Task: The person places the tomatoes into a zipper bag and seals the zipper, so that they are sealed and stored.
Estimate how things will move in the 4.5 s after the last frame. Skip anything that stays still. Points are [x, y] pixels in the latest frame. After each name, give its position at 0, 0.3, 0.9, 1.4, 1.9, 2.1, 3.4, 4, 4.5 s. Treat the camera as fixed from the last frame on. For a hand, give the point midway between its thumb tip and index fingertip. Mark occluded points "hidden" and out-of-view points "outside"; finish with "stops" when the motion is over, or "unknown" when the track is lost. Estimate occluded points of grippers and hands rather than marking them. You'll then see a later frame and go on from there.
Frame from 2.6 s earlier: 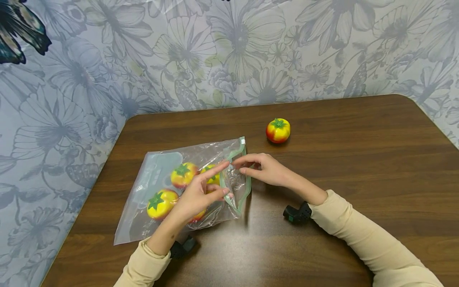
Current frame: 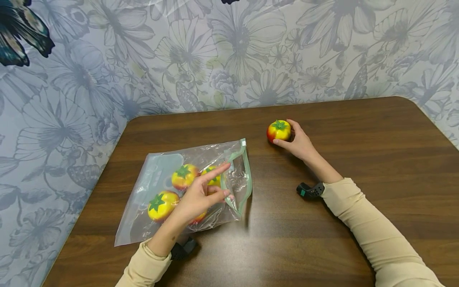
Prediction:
yellow-red tomato: [279, 132] [278, 132] [278, 133] [275, 132] [268, 133] [267, 137] [254, 165] [249, 171] [248, 173]
right hand: [282, 130] [281, 130] [280, 131] [277, 130] [271, 132] [269, 136] [256, 165] [250, 171] [249, 171]

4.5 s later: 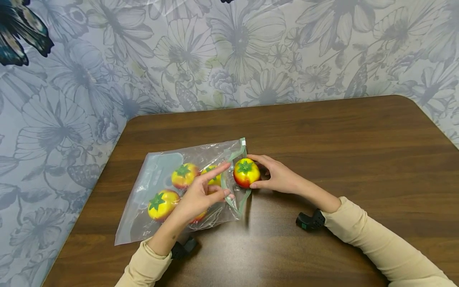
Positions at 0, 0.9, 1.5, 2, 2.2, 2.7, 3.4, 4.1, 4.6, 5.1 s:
yellow-red tomato: [247, 173] [240, 175] [237, 173] [231, 175] [229, 176] [226, 182] [224, 186] stops
right hand: [248, 171] [247, 173] [243, 173] [239, 175] [238, 176] [237, 180] [238, 182] [239, 181] [249, 174] [257, 192]

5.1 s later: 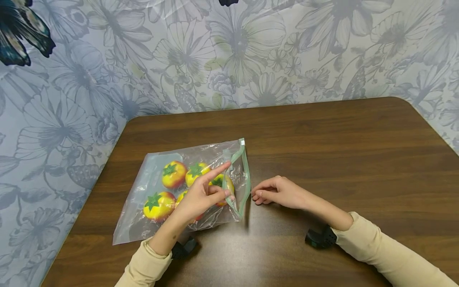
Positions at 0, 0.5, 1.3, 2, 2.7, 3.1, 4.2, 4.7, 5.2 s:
yellow-red tomato: [221, 188] [221, 188] [221, 188] [221, 188] [250, 181] [265, 185] [278, 191] [278, 190] [272, 187]
clear zipper bag with green seal: [186, 191] [185, 192] [185, 194] [187, 194] [218, 205] [228, 208] [243, 215] stops
left hand: [229, 179] [230, 181] [230, 178] [232, 182] [208, 188] [206, 165] [256, 139] [254, 139] [244, 138]
right hand: [254, 194] [245, 193] [236, 209] [240, 215] [283, 199] [300, 199] [315, 202] [317, 198] [317, 194]

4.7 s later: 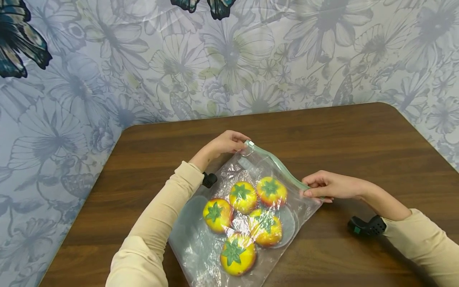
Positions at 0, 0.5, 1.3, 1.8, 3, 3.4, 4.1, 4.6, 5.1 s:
yellow-red tomato: [272, 192] [267, 190] [263, 188] [269, 176] [256, 164] stops
clear zipper bag with green seal: [240, 218] [238, 217] [237, 216] [251, 212] [248, 204] stops
left hand: [248, 143] [238, 143] [227, 145] [221, 146] [199, 138] stops
right hand: [309, 199] [309, 195] [314, 190] [315, 163] [296, 136] [270, 120] [206, 134] [211, 135] [224, 134]

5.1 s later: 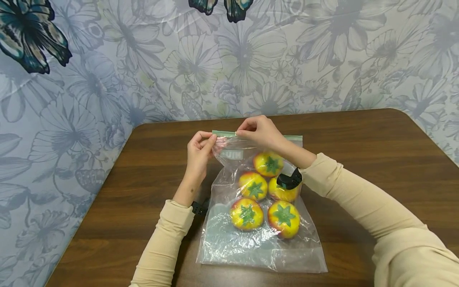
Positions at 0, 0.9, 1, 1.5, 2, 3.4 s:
left hand: [214, 136] [212, 136] [212, 136] [209, 137] [206, 137] [210, 150]
right hand: [237, 134] [270, 137] [273, 137] [285, 138] [295, 138] [288, 137]

